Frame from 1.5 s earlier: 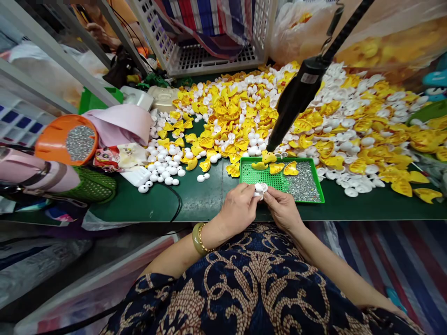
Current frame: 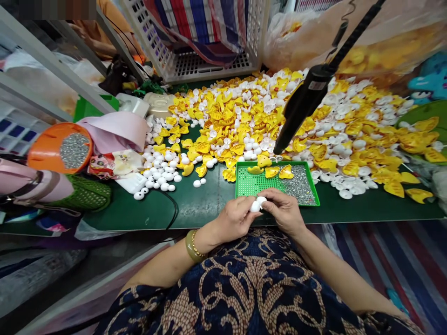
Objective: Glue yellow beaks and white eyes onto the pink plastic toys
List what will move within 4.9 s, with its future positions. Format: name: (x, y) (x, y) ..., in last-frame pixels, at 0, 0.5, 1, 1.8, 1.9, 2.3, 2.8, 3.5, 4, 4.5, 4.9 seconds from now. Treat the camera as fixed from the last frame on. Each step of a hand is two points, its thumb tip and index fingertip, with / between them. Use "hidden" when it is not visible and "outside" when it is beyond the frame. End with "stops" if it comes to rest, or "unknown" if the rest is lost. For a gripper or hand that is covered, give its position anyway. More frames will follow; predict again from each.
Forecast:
white plastic eye pair: (258, 204) (200, 172) (209, 163) stops
yellow plastic beak: (272, 172) (269, 172) (241, 186) (215, 186) (218, 187) stops
white plastic eye half: hidden hidden hidden (295, 159) (289, 164) (261, 188) (240, 204) (244, 197) (245, 184) (247, 188) (247, 194)
white plastic eye half: hidden hidden hidden (301, 161) (288, 162) (280, 182) (264, 180) (270, 177) (252, 183) (255, 188) (249, 188)
left hand: (259, 213)/(261, 207) (202, 174)/(205, 180) (246, 194)/(246, 181) (220, 186)/(221, 193) (221, 188)/(219, 194) (240, 190)/(245, 194) (244, 205)/(244, 207) (248, 201)/(250, 196) (253, 189)/(251, 183) (256, 193)/(251, 191) (253, 195)/(251, 198)
right hand: (260, 202)/(256, 199) (264, 178)/(262, 175) (247, 191)/(243, 191) (288, 157)/(287, 156) (279, 158)/(280, 156) (266, 180)/(266, 182) (257, 187)/(252, 184) (262, 174)/(260, 170) (255, 191)/(254, 188) (260, 193)/(254, 179) (253, 198)/(250, 185)

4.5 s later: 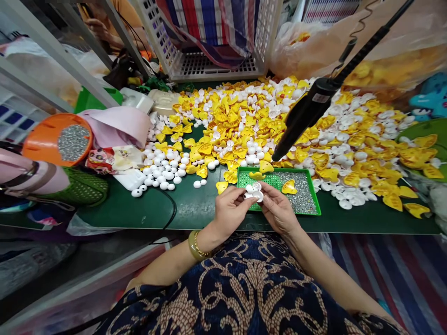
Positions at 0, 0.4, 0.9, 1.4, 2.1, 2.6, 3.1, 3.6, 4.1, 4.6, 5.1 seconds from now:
white plastic eye half: (250, 192) (250, 197) (245, 200) (254, 210) hidden hidden hidden hidden hidden hidden hidden
white plastic eye half: (258, 192) (252, 192) (250, 198) (256, 208) hidden hidden hidden hidden hidden hidden hidden
white plastic eye half: (200, 183) (200, 183) (200, 183) (200, 183) (200, 183) (199, 183) (224, 183) (251, 192) (259, 187) (251, 188) (249, 193)
white plastic eye half: hidden hidden hidden hidden hidden hidden hidden (316, 183) (261, 181) (268, 182) (258, 193)
left hand: (259, 198)/(254, 195) (256, 199)/(254, 202) (254, 207)/(252, 205) (256, 217)/(258, 210) (196, 182)/(191, 176) (201, 186)/(197, 186) (221, 189)/(219, 186) (250, 198)/(250, 196) (262, 196)/(261, 196) (256, 195)/(258, 191) (255, 200)/(259, 194)
right hand: (263, 197)/(257, 183) (256, 202)/(253, 188) (254, 203)/(252, 193) (256, 208)/(255, 204) (289, 192)/(289, 189) (281, 167)/(275, 166) (327, 189)/(322, 186) (316, 181)/(316, 177) (263, 188)/(260, 182) (260, 194)/(261, 179) (254, 201)/(256, 185)

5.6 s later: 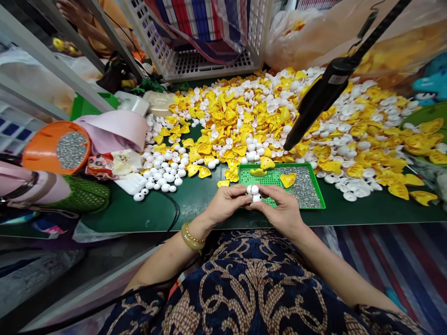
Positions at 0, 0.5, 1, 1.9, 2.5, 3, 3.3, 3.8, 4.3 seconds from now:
white plastic eye pair: (213, 164) (213, 164) (213, 164) (213, 164) (215, 166) (238, 183) (233, 192) hidden hidden
yellow plastic beak: (288, 180) (288, 180) (288, 180) (283, 182) (251, 171) hidden hidden hidden hidden
white plastic eye half: (251, 191) (253, 197) (252, 200) (173, 169) hidden hidden hidden hidden hidden
white plastic eye half: (256, 193) (256, 195) (253, 195) (173, 167) hidden hidden hidden hidden hidden
left hand: (254, 198)/(258, 196) (253, 216)/(263, 205) (256, 204)/(256, 196) (182, 171)/(179, 170) (212, 169)/(212, 171) (238, 192)/(241, 182) (232, 195)/(233, 195) (195, 180)/(191, 171) (232, 183)/(232, 173)
right hand: (252, 200)/(251, 187) (254, 202)/(248, 191) (256, 202)/(253, 191) (280, 183)/(282, 180) (248, 165)/(246, 158) (241, 186)/(236, 180) (241, 189)/(235, 186) (251, 167)/(245, 161) (246, 162)/(245, 157)

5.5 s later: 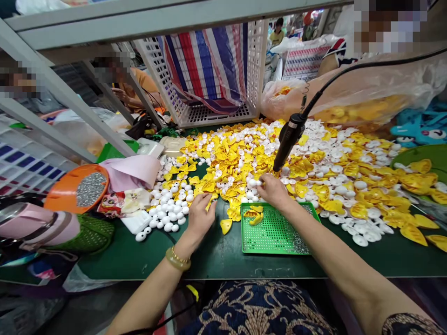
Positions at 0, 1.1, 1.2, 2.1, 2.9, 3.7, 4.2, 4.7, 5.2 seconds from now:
white plastic eye half: hidden (277, 248) (275, 244) (261, 244) (269, 249) (270, 260) (276, 268) (213, 217) (188, 242)
white plastic eye half: hidden (282, 231) (282, 231) (278, 231) (273, 243) (274, 254) (280, 263) (214, 217) (189, 241)
left hand: (214, 200)/(215, 196) (277, 254)/(270, 244) (278, 251)/(271, 240) (268, 246)/(267, 239) (274, 247)/(276, 245) (280, 263)/(277, 249) (275, 267)/(279, 263) (215, 218)/(211, 219) (220, 213)/(217, 205)
right hand: (259, 188)/(259, 185) (275, 244)/(268, 242) (275, 241)/(270, 239) (277, 234)/(275, 229) (276, 253)/(272, 240) (276, 253)/(273, 239) (275, 256)/(273, 250) (333, 218)/(330, 213) (353, 175)/(350, 180)

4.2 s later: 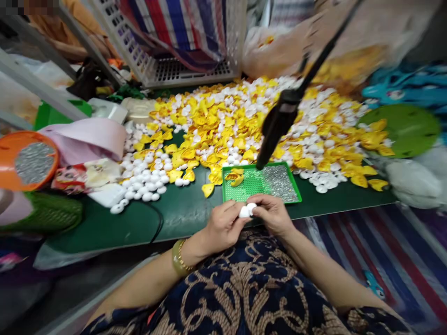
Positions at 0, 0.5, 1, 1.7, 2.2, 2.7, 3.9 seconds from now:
white plastic eye half: (245, 212) (187, 183) (160, 206) (160, 206) (160, 206) (160, 206) hidden
white plastic eye half: (249, 208) (189, 183) (160, 205) (160, 205) (160, 205) (160, 205) hidden
white plastic eye half: hidden hidden hidden (283, 147) (265, 176) (235, 195) (168, 207)
left hand: (247, 216)/(250, 212) (191, 185)/(187, 188) (195, 180)/(192, 174) (231, 185)/(231, 185) (218, 191)/(217, 193) (237, 197)/(238, 193) (167, 210)/(168, 205)
right hand: (248, 208)/(246, 204) (298, 175)/(296, 172) (317, 135)/(315, 141) (274, 148)/(271, 150) (263, 172)/(262, 167) (237, 199)/(230, 190) (290, 189)/(290, 178)

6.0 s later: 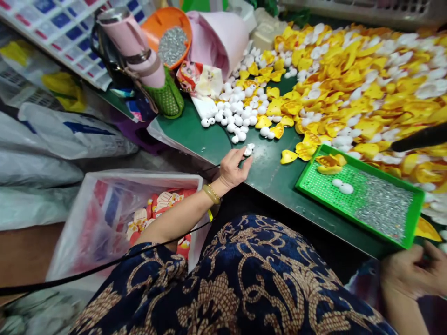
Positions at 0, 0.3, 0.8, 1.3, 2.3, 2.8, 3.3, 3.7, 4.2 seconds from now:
white plastic eye half: (249, 150) (248, 147) (246, 140) (249, 131) stops
left hand: (251, 158)/(250, 149) (249, 155)/(249, 146) (252, 155)/(258, 145) (248, 153)/(257, 141) (248, 156)/(252, 151) (248, 158)/(252, 153) (249, 155)/(253, 151) (256, 149)/(255, 144) (263, 149)/(258, 142)

